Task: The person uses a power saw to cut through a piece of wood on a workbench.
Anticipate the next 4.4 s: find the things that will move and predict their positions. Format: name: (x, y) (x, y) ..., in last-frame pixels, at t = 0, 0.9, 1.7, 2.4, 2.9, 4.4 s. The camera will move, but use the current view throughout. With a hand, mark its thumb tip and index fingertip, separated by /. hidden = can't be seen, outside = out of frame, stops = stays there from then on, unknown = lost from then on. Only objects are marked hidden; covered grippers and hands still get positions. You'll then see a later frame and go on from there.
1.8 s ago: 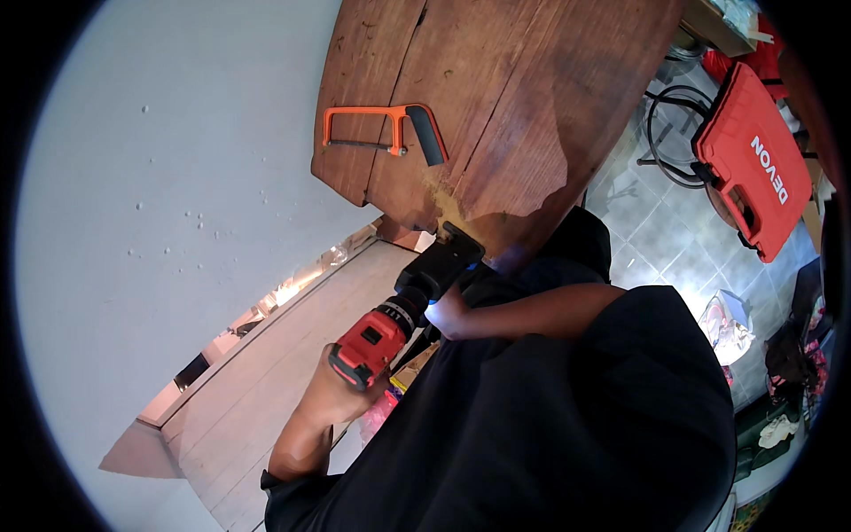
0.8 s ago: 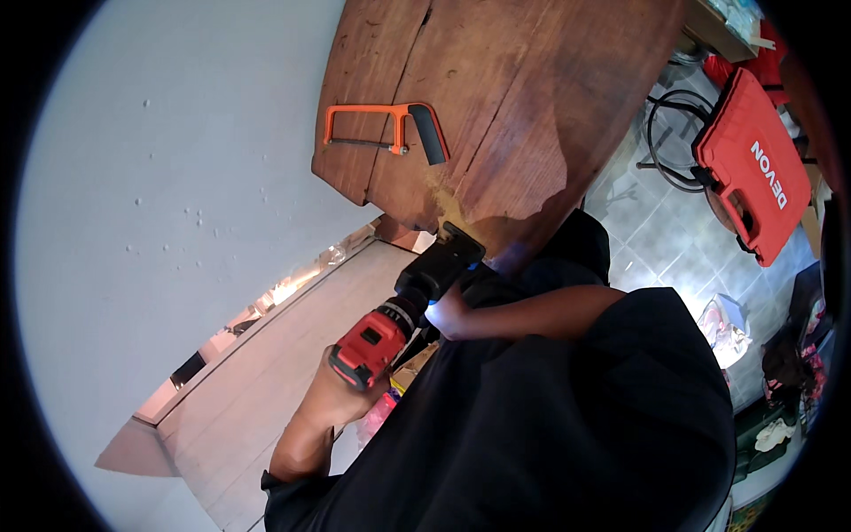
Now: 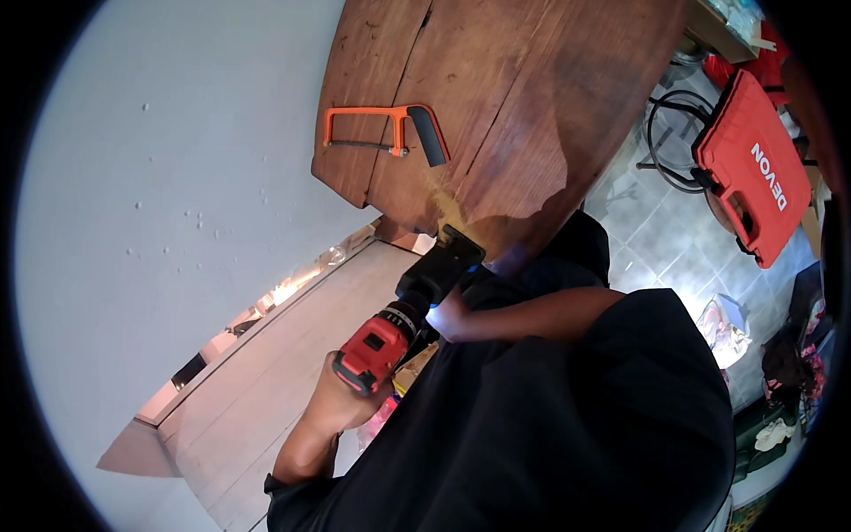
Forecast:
red and black cordless drill with saw attachment: (403, 317) (402, 314) (401, 311) (399, 315) (397, 295) (516, 364)
left hand: (380, 381)/(386, 364) (389, 379)/(384, 364) (380, 378)/(386, 359) (376, 376)/(384, 356) (380, 376)/(389, 343) (495, 431)/(482, 415)
right hand: (410, 290)/(408, 278) (412, 292)/(409, 281) (410, 295)/(408, 283) (412, 289)/(408, 280) (413, 279)/(417, 282) (481, 315)/(483, 319)

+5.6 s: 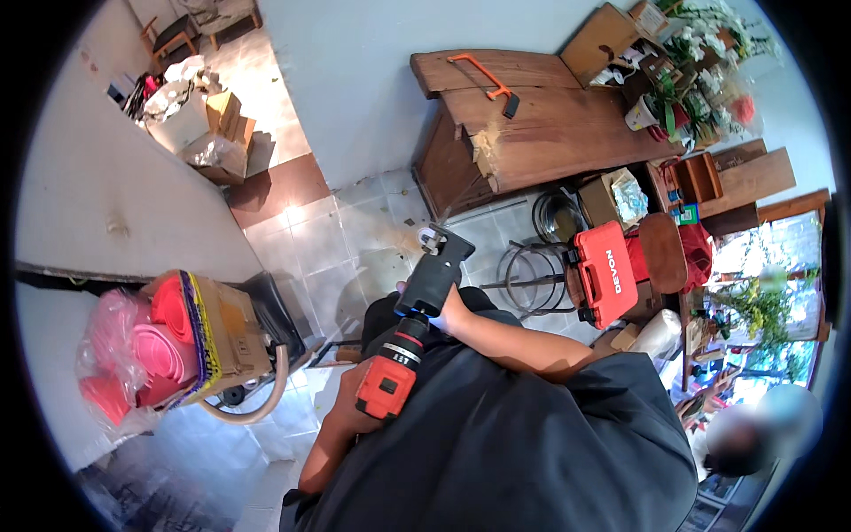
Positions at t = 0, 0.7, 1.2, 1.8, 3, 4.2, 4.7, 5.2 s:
red and black cordless drill with saw attachment: (404, 344) (439, 289) (412, 232) (365, 197) (346, 211) (429, 184) (450, 156) (450, 145)
left hand: (399, 395)/(398, 373) (434, 329)/(436, 303) (382, 247)/(394, 227) (334, 212)/(352, 195) (309, 226)/(322, 210) (444, 179)/(448, 170) (484, 146)/(479, 143) (483, 132)/(473, 126)
right hand: (402, 288)/(409, 287) (432, 243)/(436, 245) (442, 172)/(441, 181) (432, 151)/(435, 164) (402, 186)/(404, 196) (423, 183)/(408, 177) (425, 166)/(420, 163) (423, 154)/(423, 150)

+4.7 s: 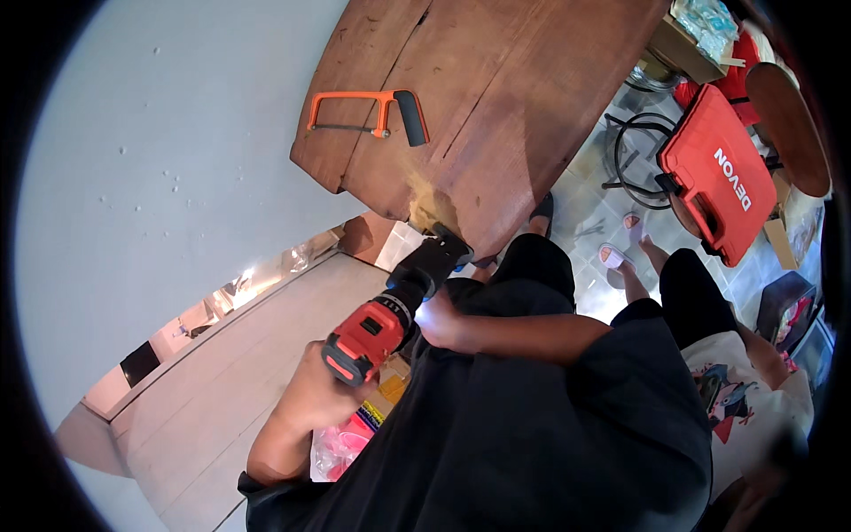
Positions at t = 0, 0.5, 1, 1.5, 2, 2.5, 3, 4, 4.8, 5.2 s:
red and black cordless drill with saw attachment: (394, 305) (383, 300) (375, 299) (383, 307) stops
left hand: (374, 382)/(376, 358) (361, 372)/(358, 347) (358, 365)/(354, 344) (360, 368)/(357, 344) (361, 371)/(357, 350) stops
right hand: (401, 278)/(395, 280) (387, 276)/(384, 273) (381, 274)/(379, 274) (386, 286)/(384, 278) (385, 281)/(383, 278) (392, 278)/(384, 275) (385, 281)/(386, 277) (386, 273)/(386, 275) stops

